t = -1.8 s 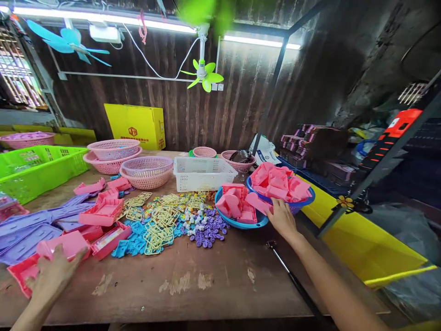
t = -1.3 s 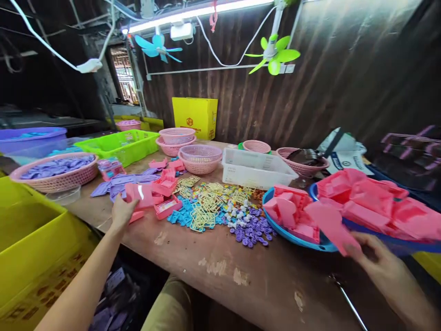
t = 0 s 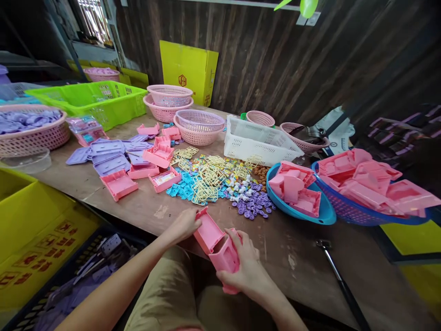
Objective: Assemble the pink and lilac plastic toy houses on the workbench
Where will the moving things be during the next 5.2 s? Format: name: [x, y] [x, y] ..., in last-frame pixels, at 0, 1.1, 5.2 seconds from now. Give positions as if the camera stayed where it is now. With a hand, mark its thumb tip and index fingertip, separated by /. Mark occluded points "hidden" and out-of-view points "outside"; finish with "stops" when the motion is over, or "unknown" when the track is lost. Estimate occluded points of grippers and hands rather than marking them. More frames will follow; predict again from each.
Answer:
pink toy house half shell: [208, 230] [211, 222] [238, 221]
pink toy house half with rounded tab: [226, 260] [240, 242] [237, 250]
left hand: [200, 220]/[202, 217] [221, 235]/[212, 196] [225, 236]/[222, 210]
right hand: [226, 273]/[226, 230] [239, 257]/[239, 220] [249, 256]/[261, 212]

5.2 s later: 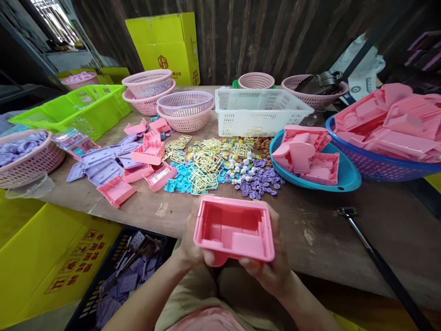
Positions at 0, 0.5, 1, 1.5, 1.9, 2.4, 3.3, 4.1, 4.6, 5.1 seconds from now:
pink toy house half shell: [233, 211] [213, 220] [215, 220] [216, 223] [217, 225] [221, 214] [216, 220] [187, 203] [182, 199] [182, 199]
pink toy house half with rounded tab: [234, 246] [221, 211] [223, 212] [223, 216] [223, 218] [220, 227] [210, 213] [182, 213] [186, 201] [186, 201]
small black-handled hammer: [378, 260] [361, 237] [270, 219] [257, 232] [284, 224] [268, 216] [327, 221] [341, 223] stops
pink toy house half shell: [148, 154] [148, 154] [148, 154] [148, 154] [148, 154] [148, 154] [148, 154] [148, 154] [146, 140] [144, 125]
pink toy house half with rounded tab: hidden hidden hidden hidden hidden hidden hidden [429, 106] [429, 106] [412, 121]
left hand: [217, 233]/[219, 199] [223, 194]/[212, 206] [224, 199]/[214, 198] unknown
right hand: [245, 253]/[257, 198] [362, 242]/[359, 244] [272, 233]/[258, 209] [266, 247]/[250, 223] [282, 233]/[271, 209] [269, 228]/[258, 206] [329, 231]/[324, 215] [206, 206]/[197, 196] [285, 161]/[277, 152] [415, 118]/[407, 122]

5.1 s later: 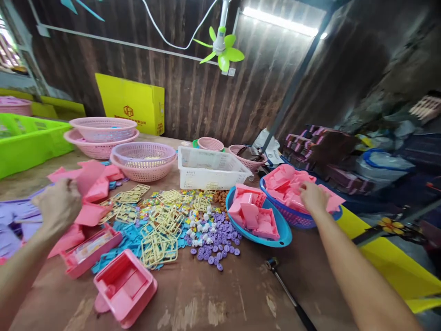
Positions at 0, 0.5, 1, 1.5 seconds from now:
pink toy house half shell: [86, 177] [202, 293] [202, 296] [209, 297]
pink toy house half with rounded tab: [300, 191] [250, 274] [248, 288] [260, 297]
left hand: [77, 183]/[82, 187] [194, 313]/[195, 322] [177, 291]/[186, 267] outside/[230, 326]
right hand: [301, 188]/[299, 189] [267, 278]/[259, 288] [267, 302]/[258, 297] [268, 301]/[262, 307]

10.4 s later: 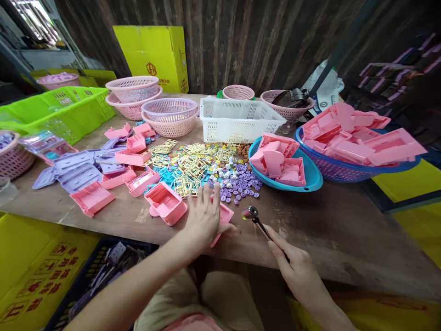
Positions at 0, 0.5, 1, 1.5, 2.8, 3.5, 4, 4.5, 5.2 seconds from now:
pink toy house half shell: [163, 203] [163, 203] [163, 203] [163, 203] [207, 212] [213, 207] stops
pink toy house half with rounded tab: [169, 204] [169, 204] [169, 204] [169, 204] [211, 214] [216, 211] stops
small black-handled hammer: [266, 233] [245, 213] [284, 215] [299, 215] stops
pink toy house half shell: [223, 217] [222, 216] [226, 215] [233, 212] [247, 216] [253, 210] stops
pink toy house half with rounded tab: [218, 233] [219, 227] [223, 229] [229, 221] [244, 229] [248, 221] stops
pink toy house half shell: [92, 198] [92, 198] [92, 198] [92, 198] [92, 198] [92, 198] [97, 197] [105, 204] [80, 205]
pink toy house half with rounded tab: hidden hidden hidden hidden hidden hidden hidden [154, 228] [157, 211]
left hand: [230, 228]/[224, 191] [222, 232]/[211, 189] [220, 236]/[194, 191] [217, 210]/[223, 210] [204, 220]/[212, 220] [180, 208]/[183, 189] [89, 196]/[79, 196] [83, 201]/[89, 200] [78, 213]/[64, 208]
right hand: [269, 240]/[258, 222] [251, 222]/[240, 205] [289, 225]/[283, 212] [269, 232]/[280, 208] [244, 233]/[253, 208] unknown

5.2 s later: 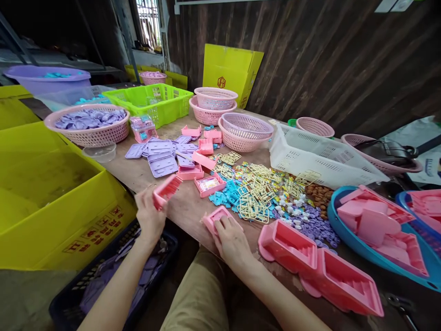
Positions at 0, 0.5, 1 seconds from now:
pink toy house half shell: [167, 190] [179, 204] [195, 221]
pink toy house half with rounded tab: [220, 222] [215, 237] [224, 232]
left hand: [163, 197]/[155, 188] [185, 225]/[178, 186] [196, 236]/[199, 197]
right hand: [217, 235]/[212, 230] [217, 265]/[213, 222] [214, 247]/[228, 203]

